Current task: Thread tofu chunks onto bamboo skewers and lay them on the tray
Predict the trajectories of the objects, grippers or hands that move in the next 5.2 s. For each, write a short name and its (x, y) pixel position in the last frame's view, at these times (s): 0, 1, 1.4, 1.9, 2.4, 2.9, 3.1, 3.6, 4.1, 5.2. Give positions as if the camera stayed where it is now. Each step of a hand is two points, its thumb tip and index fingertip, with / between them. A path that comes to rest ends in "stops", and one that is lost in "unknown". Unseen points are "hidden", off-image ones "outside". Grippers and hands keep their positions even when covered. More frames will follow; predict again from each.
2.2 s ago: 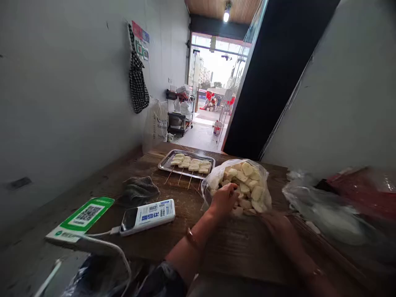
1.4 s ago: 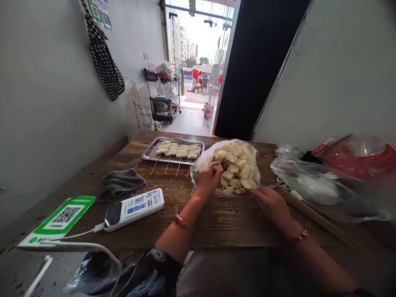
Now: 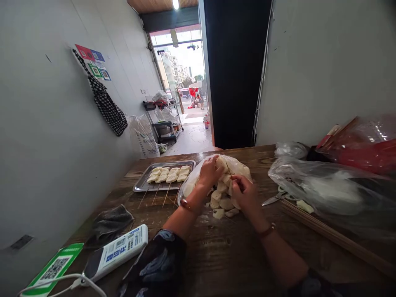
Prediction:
bamboo skewer: (230, 173) (215, 191) (206, 200) (207, 199) (208, 199) (209, 199) (210, 198) (210, 200) stops
pale tofu chunk: (220, 165) (196, 189) (194, 189) (196, 189) (197, 189) (201, 191) (204, 192) stops
left hand: (221, 167)/(219, 156) (195, 187)/(192, 188) (192, 186)/(194, 183) (196, 189)/(199, 185) (196, 189)/(199, 185) (201, 193)/(204, 187) (202, 194)/(204, 188) (196, 193)/(203, 185) (198, 197)/(206, 190) (202, 193)/(209, 189)
right hand: (234, 183)/(230, 178) (221, 197)/(216, 191) (212, 209)/(206, 201) (212, 208)/(205, 199) (212, 207)/(206, 199) (213, 207)/(208, 198) (213, 206)/(208, 199) (212, 208)/(208, 202) (215, 208)/(213, 206) (213, 205)/(208, 202)

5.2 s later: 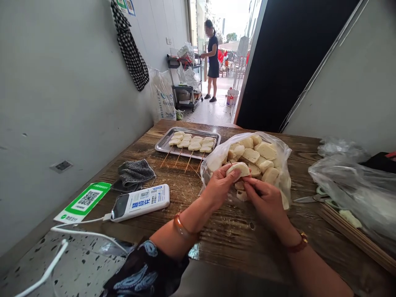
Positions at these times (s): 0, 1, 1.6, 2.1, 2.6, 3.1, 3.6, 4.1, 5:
bamboo skewer: (243, 180) (259, 166) (246, 176) (241, 180) (240, 181) (241, 182) (240, 180) (239, 181) (249, 182)
pale tofu chunk: (238, 170) (255, 157) (242, 169) (236, 174) (235, 175) (235, 176) (235, 175) (234, 175) (245, 176)
pale tofu chunk: hidden (238, 169) (220, 159) (217, 156) (219, 156) (221, 157) (226, 161) (224, 162) (234, 165)
left hand: (241, 169)/(246, 166) (238, 176)/(246, 170) (221, 155)/(220, 151) (220, 155)/(220, 152) (220, 155)/(221, 154) (224, 157)/(223, 151) (231, 162)/(230, 157) (220, 155)/(224, 150) (232, 166)/(239, 161)
right hand: (245, 184)/(238, 179) (262, 172)/(255, 165) (250, 182)/(244, 176) (245, 187)/(239, 182) (244, 187)/(238, 181) (243, 187)/(238, 182) (243, 186)/(237, 181) (242, 188)/(237, 183) (246, 186)/(244, 186)

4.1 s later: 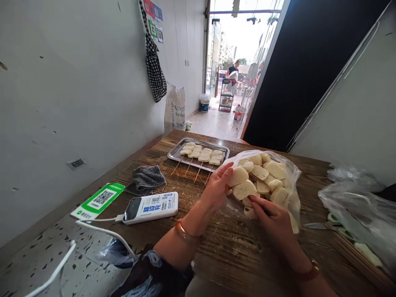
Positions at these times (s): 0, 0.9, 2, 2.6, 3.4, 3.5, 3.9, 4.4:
bamboo skewer: (249, 196) (259, 199) (247, 196) (262, 193) (284, 185) (283, 185) (278, 186) (260, 195)
pale tofu chunk: (244, 190) (255, 192) (242, 189) (258, 185) (283, 177) (281, 177) (276, 178) (257, 187)
pale tofu chunk: (237, 176) (245, 180) (236, 176) (251, 174) (280, 165) (279, 165) (273, 167) (250, 177)
pale tofu chunk: hidden hidden hidden hidden hidden hidden (254, 187) (231, 168)
left hand: (234, 169)/(237, 164) (245, 180)/(251, 176) (242, 172)/(244, 171) (242, 171)/(242, 167) (249, 204)/(249, 195) (250, 201)/(251, 191) (254, 192)/(256, 190) (230, 168)/(227, 162)
right hand: (252, 203)/(247, 198) (256, 202)/(254, 202) (249, 200)/(244, 197) (264, 194)/(258, 196) (286, 188)/(279, 188) (285, 188)/(278, 188) (280, 189)/(272, 188) (263, 197)/(258, 199)

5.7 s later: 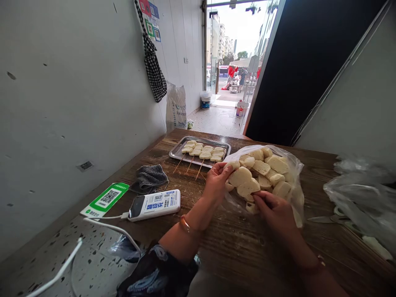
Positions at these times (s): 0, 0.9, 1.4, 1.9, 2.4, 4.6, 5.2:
bamboo skewer: (252, 194) (253, 195) (251, 196) (247, 191) (249, 187) (179, 156) (173, 156)
pale tofu chunk: (248, 188) (249, 190) (248, 191) (243, 186) (246, 181) (187, 150) (183, 149)
pale tofu chunk: (241, 178) (244, 180) (244, 182) (237, 177) (239, 172) (189, 146) (185, 145)
pale tofu chunk: (233, 166) (236, 169) (237, 173) (232, 168) (232, 166) (190, 142) (188, 142)
left hand: (234, 166)/(230, 166) (237, 168)/(239, 163) (242, 171)/(244, 168) (233, 165)/(235, 163) (211, 156)/(220, 158) unknown
right hand: (254, 196)/(250, 197) (253, 197)/(250, 201) (251, 195)/(250, 205) (251, 197)/(247, 195) (246, 192)/(245, 194) (169, 166)/(173, 166) (165, 166)/(163, 163)

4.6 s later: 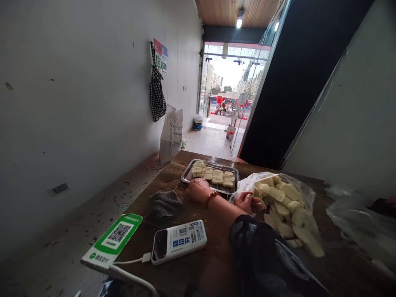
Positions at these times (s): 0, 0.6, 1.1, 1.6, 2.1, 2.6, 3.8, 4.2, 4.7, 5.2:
bamboo skewer: hidden hidden hidden hidden hidden hidden (313, 204) (333, 229) (329, 209) (326, 207)
small tofu piece: hidden hidden (262, 201) (266, 200) (263, 203) (265, 203) (270, 202) (267, 203) (265, 200) hidden
right hand: (188, 191)/(190, 191) (188, 192)/(183, 188) (306, 214)/(296, 207) (330, 287)/(327, 268) (338, 271)/(336, 276) (333, 248)/(327, 237) (316, 199)/(301, 200) (332, 202)/(319, 202) (330, 202)/(314, 203) (328, 203)/(311, 202)

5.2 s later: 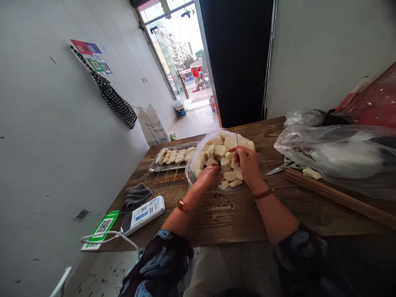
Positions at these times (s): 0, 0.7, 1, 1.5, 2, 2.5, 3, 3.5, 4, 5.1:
bamboo skewer: (238, 151) (232, 148) (212, 160) (203, 176) (202, 175) (203, 175) (205, 172) (208, 172) (212, 173) (206, 173)
pale tofu chunk: hidden (206, 162) (198, 161) (193, 165) (193, 165) (193, 165) (197, 165) (200, 166) (203, 168) (199, 166)
left hand: (221, 175)/(223, 172) (207, 161)/(204, 161) (197, 160)/(197, 159) (191, 162)/(192, 162) (191, 163)/(192, 162) (192, 163)/(193, 162) (196, 164)/(197, 162) (195, 165)/(195, 156) (197, 168)/(202, 162) (196, 164)/(203, 163)
right hand: (237, 147)/(229, 152) (231, 149)/(224, 155) (213, 167)/(208, 160) (207, 179)/(203, 177) (207, 180)/(202, 175) (207, 180)/(202, 176) (208, 178)/(203, 175) (207, 177)/(206, 181) (210, 178)/(212, 182) (207, 176)/(205, 174)

